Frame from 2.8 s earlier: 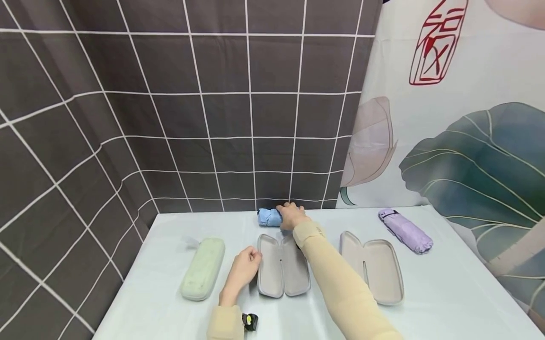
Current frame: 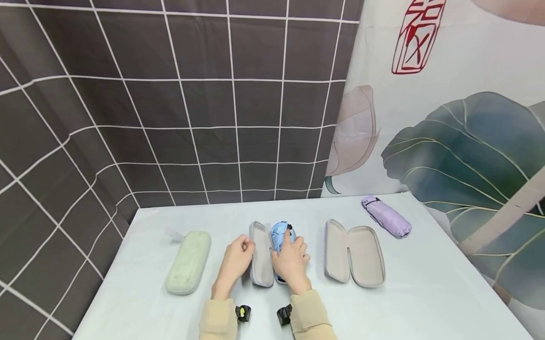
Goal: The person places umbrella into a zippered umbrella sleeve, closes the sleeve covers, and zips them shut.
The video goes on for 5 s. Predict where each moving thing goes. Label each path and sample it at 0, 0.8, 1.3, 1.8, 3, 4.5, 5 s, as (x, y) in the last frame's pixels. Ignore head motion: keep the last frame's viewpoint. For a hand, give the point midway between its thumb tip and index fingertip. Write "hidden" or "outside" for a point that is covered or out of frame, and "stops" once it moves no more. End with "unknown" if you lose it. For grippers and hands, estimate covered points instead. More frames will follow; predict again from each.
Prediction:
blue zippered umbrella case: (272, 254) (275, 255) (277, 254) (282, 252) (287, 252) stops
left hand: (255, 247) (264, 246) (266, 236) (273, 237) (295, 248) (296, 252) (285, 248)
right hand: (285, 242) (291, 236) (304, 237) (303, 245) (304, 246) (298, 247) (292, 241)

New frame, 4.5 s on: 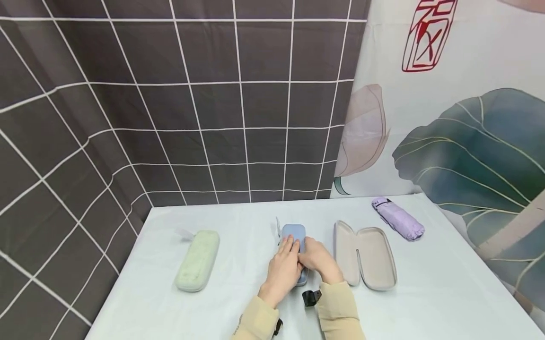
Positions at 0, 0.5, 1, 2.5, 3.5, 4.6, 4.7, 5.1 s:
blue zippered umbrella case: (293, 253) (292, 254) (293, 254) (293, 254) (286, 251) (285, 245) stops
left hand: (303, 252) (291, 249) (279, 248) (278, 256) (270, 261) (259, 258) stops
right hand: (305, 247) (299, 241) (287, 249) (297, 259) (290, 256) (285, 250) stops

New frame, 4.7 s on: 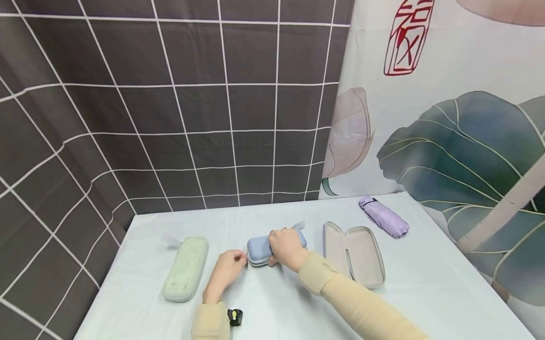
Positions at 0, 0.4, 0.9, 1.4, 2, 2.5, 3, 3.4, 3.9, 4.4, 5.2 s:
left hand: (249, 262) (250, 261) (249, 262) (252, 263) (255, 263) (257, 261) (261, 262) (267, 262) (265, 263) (264, 265) (262, 269)
right hand: (275, 254) (275, 254) (273, 253) (272, 244) (274, 241) (280, 246) (278, 248) (274, 248) stops

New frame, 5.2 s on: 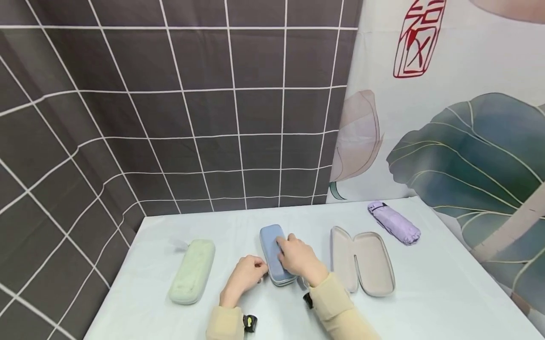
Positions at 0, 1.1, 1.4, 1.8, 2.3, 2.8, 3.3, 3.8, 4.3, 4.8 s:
left hand: (268, 274) (259, 275) (255, 277) (249, 280) (247, 282) (248, 282) (250, 282) (249, 281) (245, 276) (248, 272)
right hand: (281, 249) (281, 257) (280, 257) (280, 257) (280, 256) (279, 257) (279, 251) (281, 254) (280, 259) (279, 261)

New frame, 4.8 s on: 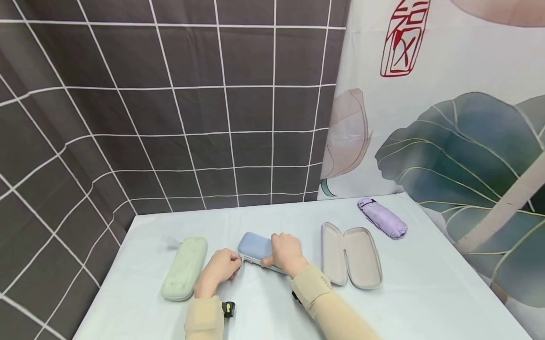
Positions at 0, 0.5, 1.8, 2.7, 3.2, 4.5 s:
left hand: (239, 268) (243, 262) (258, 244) (250, 245) (256, 239) (331, 245)
right hand: (271, 256) (269, 258) (269, 264) (291, 284) (309, 285) (381, 218)

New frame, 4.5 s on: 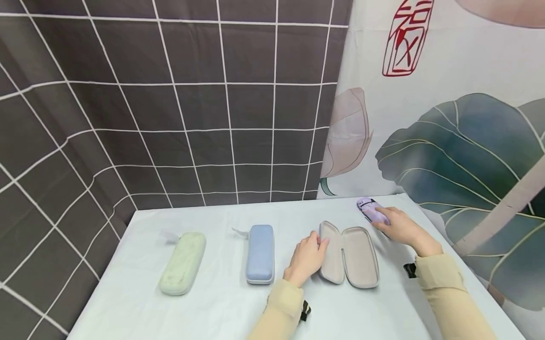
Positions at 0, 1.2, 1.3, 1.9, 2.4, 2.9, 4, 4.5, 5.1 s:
folded purple umbrella: (381, 218) (380, 218) (381, 217) (379, 219) (377, 217) (365, 232) (362, 259) stops
left hand: (329, 244) (323, 249) stops
right hand: (379, 218) (385, 218) (386, 217) (386, 217) (385, 217) (373, 234) (363, 252) (362, 253) (367, 258)

